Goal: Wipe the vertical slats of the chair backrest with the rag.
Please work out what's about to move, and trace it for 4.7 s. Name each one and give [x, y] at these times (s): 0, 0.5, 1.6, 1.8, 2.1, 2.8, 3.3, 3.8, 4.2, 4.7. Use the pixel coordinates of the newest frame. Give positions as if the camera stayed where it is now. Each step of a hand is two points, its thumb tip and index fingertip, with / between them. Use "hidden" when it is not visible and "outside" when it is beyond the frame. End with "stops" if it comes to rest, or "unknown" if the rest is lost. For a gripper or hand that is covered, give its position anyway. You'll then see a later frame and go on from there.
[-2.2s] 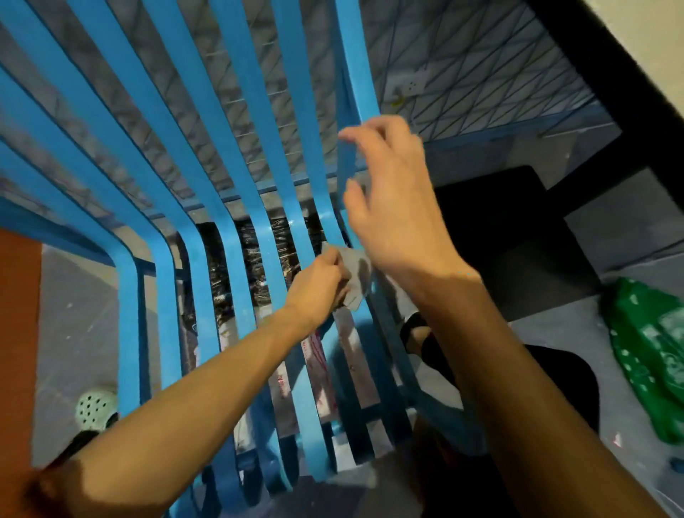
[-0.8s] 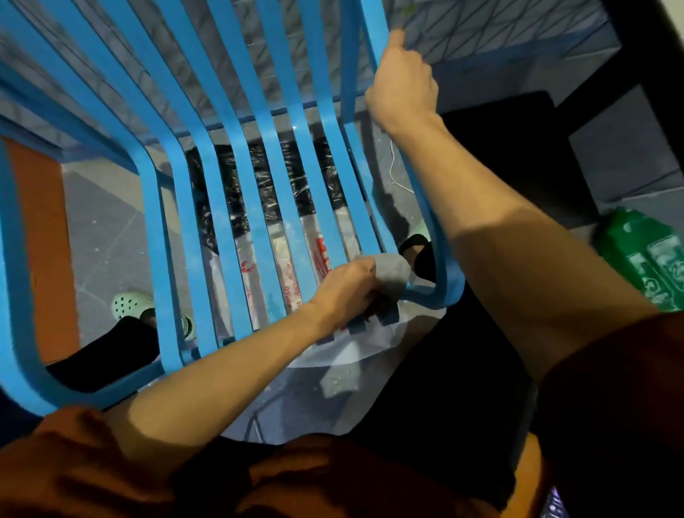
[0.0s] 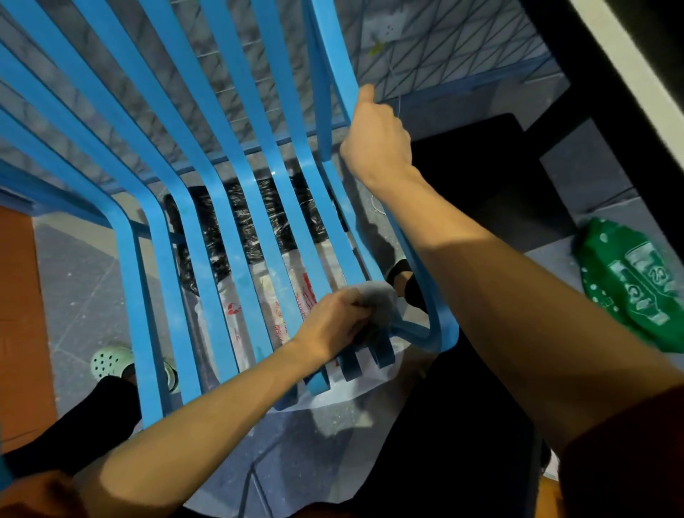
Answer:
gray rag: [377, 301] [378, 308] [382, 305] [377, 291] [394, 324] [324, 186] [308, 142] [282, 63] outside outside
left hand: [364, 324]/[365, 321] [358, 309]/[364, 319] [367, 310]/[376, 313] [362, 301]/[363, 299] [389, 330]/[394, 330] [315, 186]/[312, 184] [291, 146]/[299, 142] [288, 77]/[279, 78] outside outside
right hand: [367, 128]/[373, 85] [366, 127]/[368, 91] [363, 131]/[370, 90] [363, 129]/[371, 84] [360, 129]/[365, 95] [355, 129]/[363, 98] [348, 130]/[360, 107] [295, 94]/[279, 42] [262, 3]/outside outside

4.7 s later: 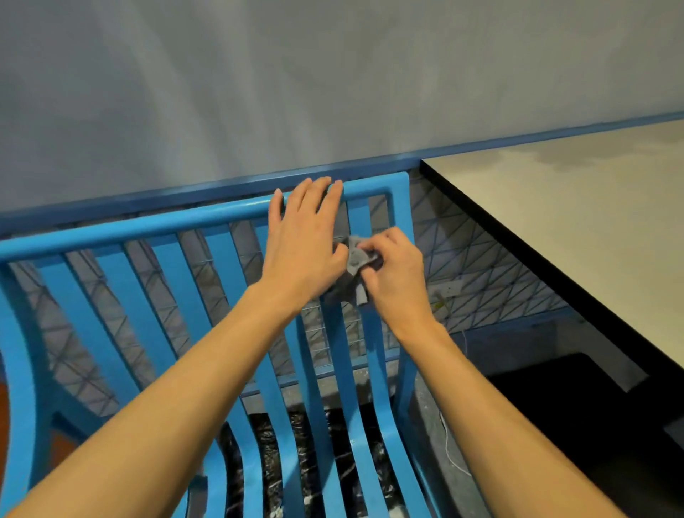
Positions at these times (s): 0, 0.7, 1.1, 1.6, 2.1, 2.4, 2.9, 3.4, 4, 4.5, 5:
gray rag: [357, 265] [359, 237] [358, 303] [356, 289] [363, 368] [372, 423] [364, 348] [372, 419] [383, 430] [380, 432] [356, 343]
right hand: [366, 264]/[360, 252] [372, 239]/[367, 230] [376, 294]/[372, 290] [367, 290]/[369, 272] [378, 367]/[376, 358] [389, 416]/[390, 411] [372, 355]/[373, 342] [384, 417]/[384, 411] [394, 424]/[392, 417] [392, 412]/[391, 407] [369, 337]/[367, 327]

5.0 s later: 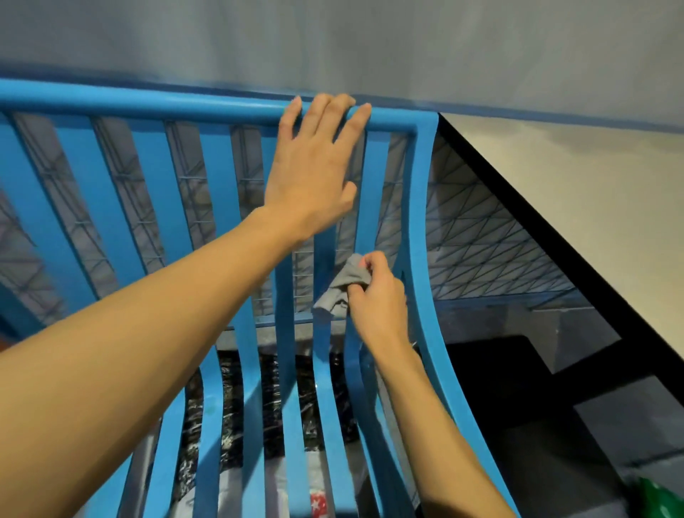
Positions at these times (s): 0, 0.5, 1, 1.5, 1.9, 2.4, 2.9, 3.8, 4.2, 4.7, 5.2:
gray rag: [344, 286] [325, 156] [314, 220] [316, 224] [315, 219] [312, 238] [319, 225] [315, 167] [322, 220] [315, 279] [320, 180]
left hand: [345, 174]/[361, 105] [321, 97]/[327, 103] [316, 93]/[324, 95] [316, 135]/[321, 94] [313, 129]/[321, 96] [317, 116]/[321, 97] [315, 109]/[319, 97] [316, 111]/[322, 90] [317, 110]/[320, 88] [323, 116]/[322, 89] [321, 128]/[322, 94]
right hand: [358, 282]/[359, 271] [334, 148]/[331, 133] [332, 221]/[326, 203] [336, 222]/[328, 202] [335, 220]/[329, 201] [330, 234]/[326, 218] [335, 224]/[334, 211] [318, 165]/[321, 144] [339, 231]/[334, 214] [331, 286]/[325, 274] [319, 177]/[320, 161]

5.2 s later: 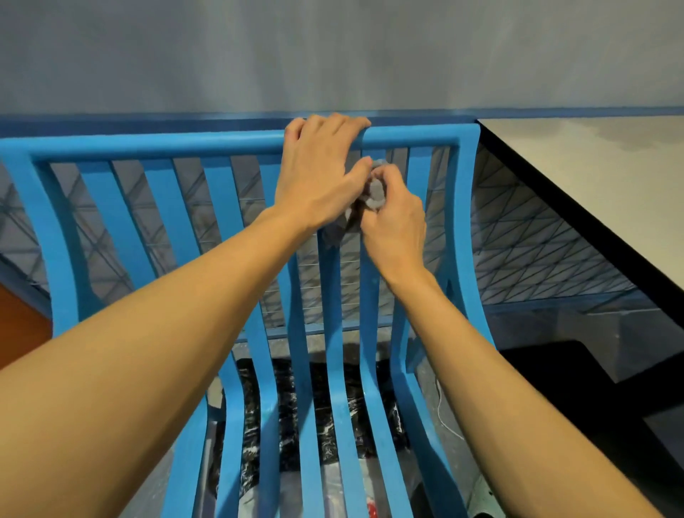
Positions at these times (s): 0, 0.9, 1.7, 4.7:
gray rag: [367, 199] [359, 321] [372, 374] hidden
right hand: [366, 196]/[367, 181] [374, 322]/[374, 315] [389, 366]/[390, 354] unknown

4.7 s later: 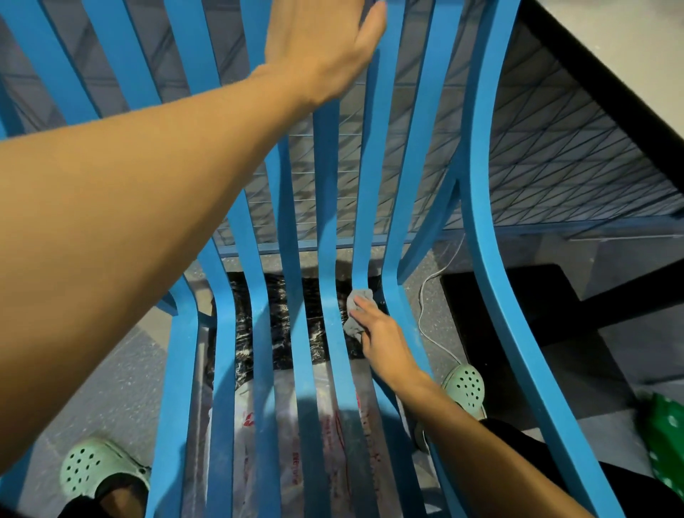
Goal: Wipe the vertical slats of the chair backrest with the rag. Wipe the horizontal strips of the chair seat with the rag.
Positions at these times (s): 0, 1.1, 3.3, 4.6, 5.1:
gray rag: hidden [361, 315] hidden outside outside

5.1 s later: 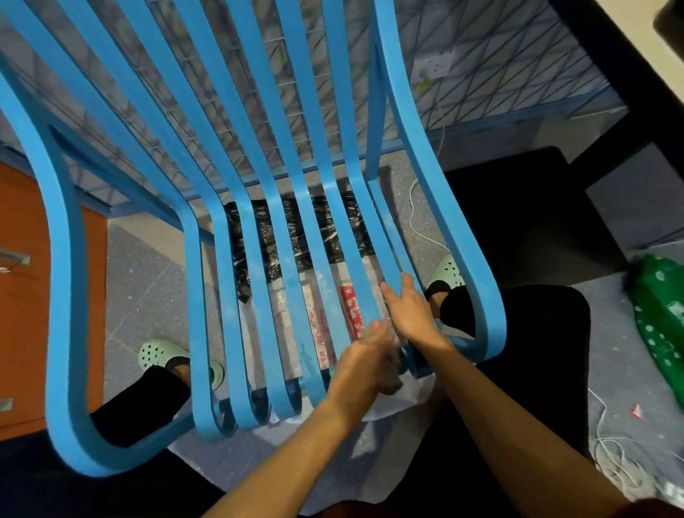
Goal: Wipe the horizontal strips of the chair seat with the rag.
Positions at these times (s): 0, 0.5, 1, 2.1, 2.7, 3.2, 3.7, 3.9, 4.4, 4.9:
gray rag: [389, 361] [374, 314] [378, 314] [346, 348] [333, 349] [366, 354] [360, 300] [352, 379] [332, 316] [347, 347]
left hand: [405, 347]/[407, 345] [365, 301]/[378, 301] [362, 297]/[381, 288] [336, 381]/[331, 356] [330, 396]/[323, 355] [358, 390]/[355, 345] [362, 370]/[349, 323] [339, 370]/[325, 328] [339, 381]/[339, 347] [347, 377]/[340, 348]
right hand: [384, 282]/[391, 277] [383, 280]/[392, 281] [384, 284]/[393, 281] [354, 355]/[338, 332] [344, 352]/[334, 345] [374, 357]/[360, 342] [369, 303]/[356, 291] [355, 380]/[336, 364] [344, 321]/[329, 311] [344, 348]/[335, 344]

